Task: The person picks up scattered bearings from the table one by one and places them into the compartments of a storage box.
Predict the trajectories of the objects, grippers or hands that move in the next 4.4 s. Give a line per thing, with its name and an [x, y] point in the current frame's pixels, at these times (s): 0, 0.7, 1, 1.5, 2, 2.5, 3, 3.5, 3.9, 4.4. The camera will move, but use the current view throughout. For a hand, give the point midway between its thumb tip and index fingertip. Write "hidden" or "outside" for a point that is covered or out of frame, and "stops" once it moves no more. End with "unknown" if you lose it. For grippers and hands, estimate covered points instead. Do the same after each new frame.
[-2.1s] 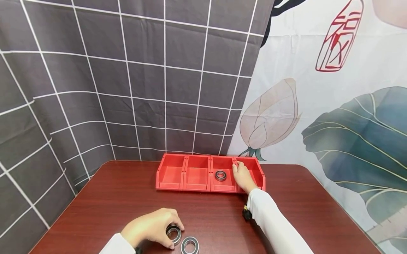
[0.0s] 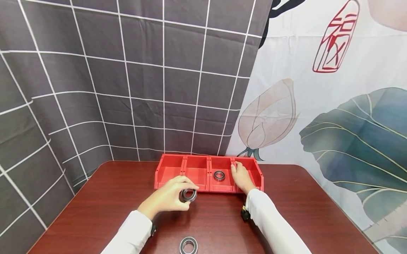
metal ball bearing: [188, 194] [194, 178] [195, 177] [197, 170] [198, 169] [198, 171] [199, 172] [200, 175] hidden hidden
left hand: [197, 198] [201, 182] [202, 181] [203, 173] [203, 173] [202, 175] [202, 177] [202, 179] stops

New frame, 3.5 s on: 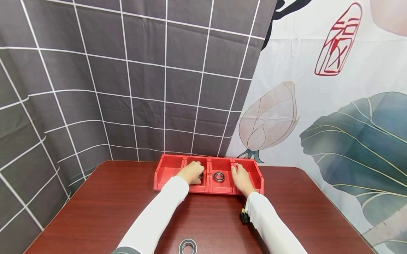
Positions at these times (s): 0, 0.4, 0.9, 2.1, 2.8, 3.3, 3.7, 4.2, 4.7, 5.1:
left hand: [202, 180] [203, 180] [203, 181] [203, 180] [203, 179] [203, 177] [204, 174] [205, 176] [205, 186] [205, 200]

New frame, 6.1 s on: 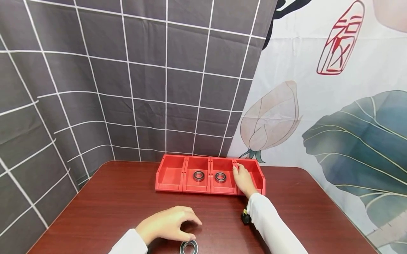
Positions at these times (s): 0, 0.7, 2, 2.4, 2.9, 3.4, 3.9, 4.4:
metal ball bearing: [189, 248] [189, 248] [189, 247] [189, 247] [189, 242] [188, 228] [184, 214] [179, 199]
left hand: [200, 234] [198, 247] outside outside [198, 249] [195, 232] [193, 217] [188, 202]

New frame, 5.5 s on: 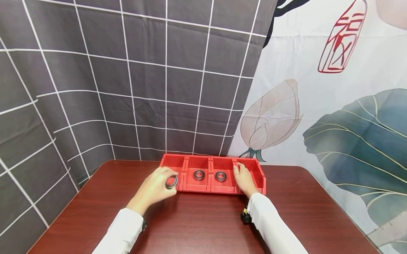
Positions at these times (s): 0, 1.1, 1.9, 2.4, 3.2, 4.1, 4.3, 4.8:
metal ball bearing: [171, 181] [173, 172] [175, 168] [176, 169] [178, 171] [178, 173] [179, 173] hidden
left hand: [178, 182] [178, 174] [180, 171] [180, 171] [181, 174] stops

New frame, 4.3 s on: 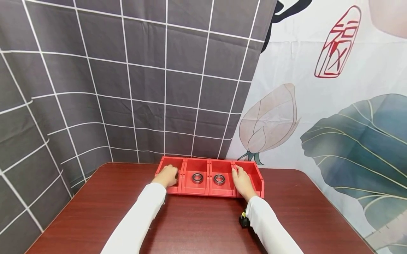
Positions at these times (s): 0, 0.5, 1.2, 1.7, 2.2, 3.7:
left hand: [180, 181] [180, 181] [180, 176] [180, 174] [180, 170] [186, 178]

